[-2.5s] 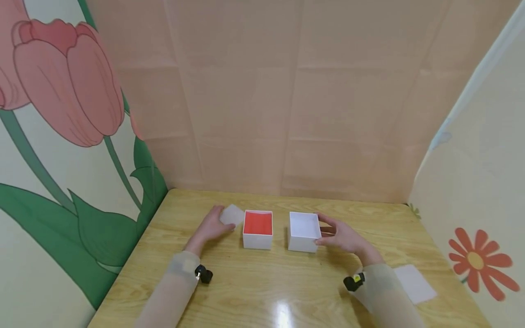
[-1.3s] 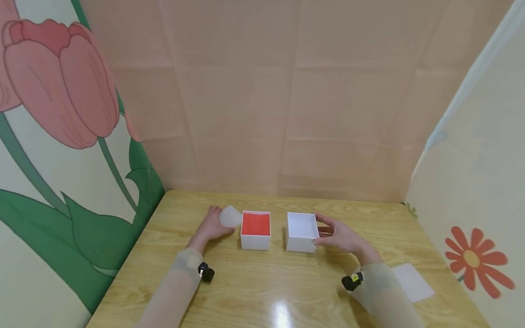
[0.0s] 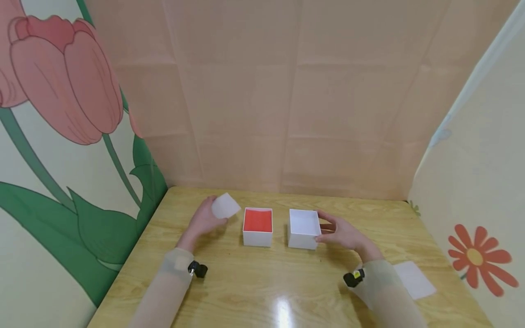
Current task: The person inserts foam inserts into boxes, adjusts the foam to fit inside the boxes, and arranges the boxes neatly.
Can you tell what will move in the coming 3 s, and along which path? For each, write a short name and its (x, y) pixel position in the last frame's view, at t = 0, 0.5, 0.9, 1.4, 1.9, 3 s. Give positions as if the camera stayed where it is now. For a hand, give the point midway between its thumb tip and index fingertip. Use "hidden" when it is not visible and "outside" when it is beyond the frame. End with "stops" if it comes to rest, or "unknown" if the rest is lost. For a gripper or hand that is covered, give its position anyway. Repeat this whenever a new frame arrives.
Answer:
white foam sheet: (226, 206) (228, 202) (236, 200) (256, 204) (282, 214) (304, 220)
left hand: (231, 208) (233, 204) (241, 203) (263, 206) (290, 215) (313, 219)

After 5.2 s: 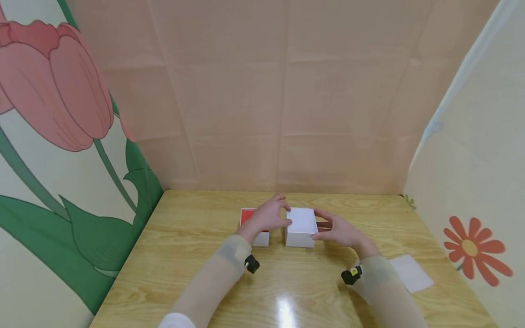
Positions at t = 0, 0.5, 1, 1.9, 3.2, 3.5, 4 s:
left hand: (301, 218) (308, 215) (310, 215) (313, 223) (305, 219) stops

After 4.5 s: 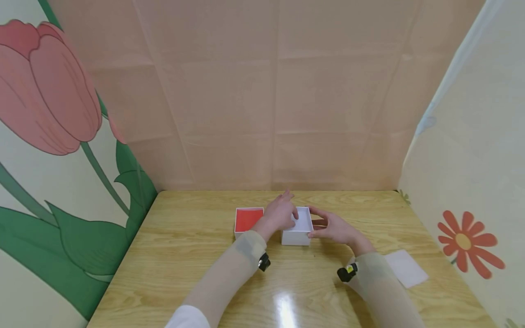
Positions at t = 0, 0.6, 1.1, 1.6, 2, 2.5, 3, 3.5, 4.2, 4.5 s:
white foam sheet: (405, 269) (405, 269) (405, 269) (405, 269) (405, 269) (405, 269) (405, 269) (397, 265) stops
left hand: (304, 221) (299, 211) (295, 217) stops

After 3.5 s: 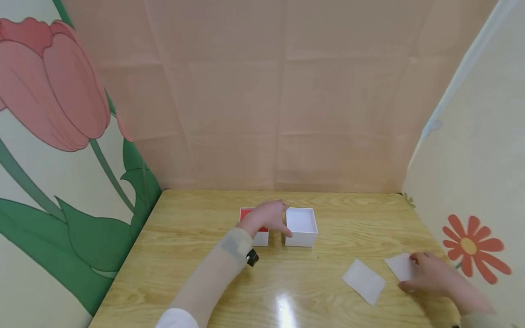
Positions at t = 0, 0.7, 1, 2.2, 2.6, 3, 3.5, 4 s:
white foam sheet: (402, 268) (402, 266) (401, 266) (393, 265) (390, 258) (381, 247) (359, 237) (337, 230)
right hand: (415, 271) (416, 268) (415, 268) (405, 264) (400, 259) (392, 250) (370, 239) (346, 230)

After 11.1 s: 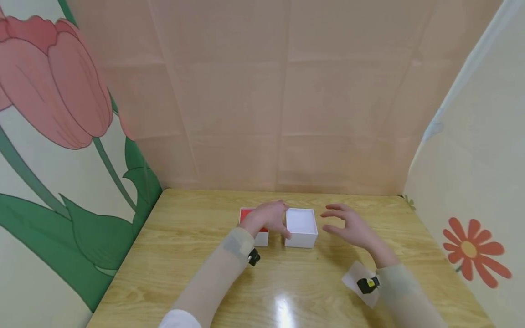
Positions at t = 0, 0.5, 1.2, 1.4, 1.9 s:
white foam sheet: (360, 281) (360, 281) (364, 270) stops
right hand: (332, 223) (356, 244) (368, 266) stops

